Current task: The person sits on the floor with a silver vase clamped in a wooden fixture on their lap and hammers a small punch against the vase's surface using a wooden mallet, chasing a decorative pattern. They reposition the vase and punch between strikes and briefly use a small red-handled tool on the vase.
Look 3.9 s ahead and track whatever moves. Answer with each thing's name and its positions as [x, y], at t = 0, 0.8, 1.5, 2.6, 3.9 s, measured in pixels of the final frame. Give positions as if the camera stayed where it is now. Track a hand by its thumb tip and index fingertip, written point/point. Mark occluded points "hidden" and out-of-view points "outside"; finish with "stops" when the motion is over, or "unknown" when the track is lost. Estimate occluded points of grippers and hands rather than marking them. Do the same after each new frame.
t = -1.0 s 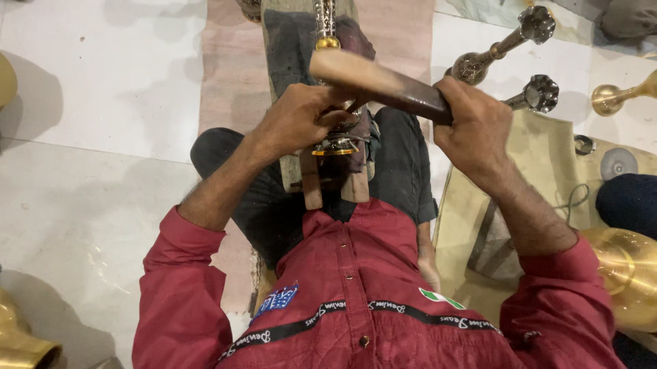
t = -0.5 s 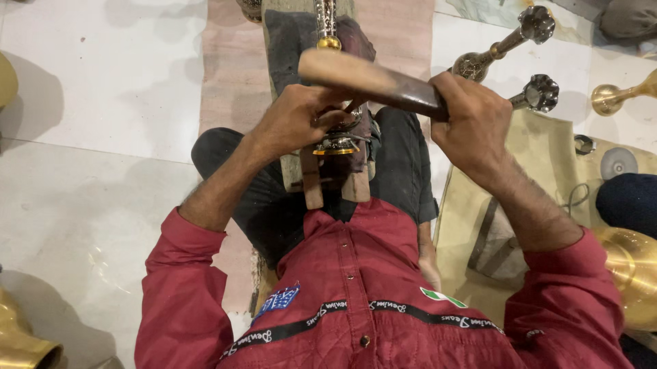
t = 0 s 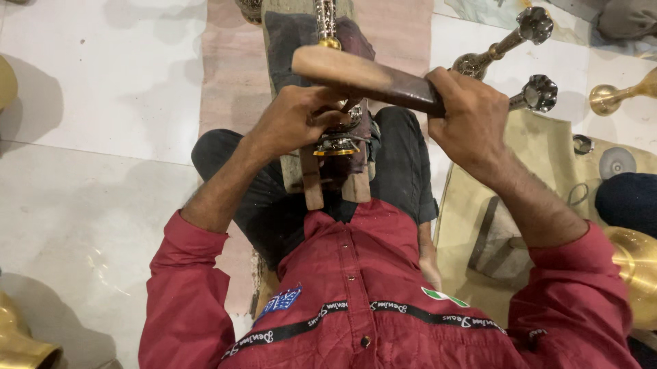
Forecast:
wooden mallet: [374, 81] [364, 78] [362, 81] [359, 88] [352, 81]
left hand: [344, 118]/[354, 97] [340, 118]/[348, 95] [338, 117]/[347, 98] [334, 119]/[341, 102] [331, 120]/[335, 104]
right hand: [427, 101]/[430, 89] [428, 97]/[427, 79] [426, 90]/[425, 78] [424, 87]/[420, 78] [422, 85]/[418, 74]

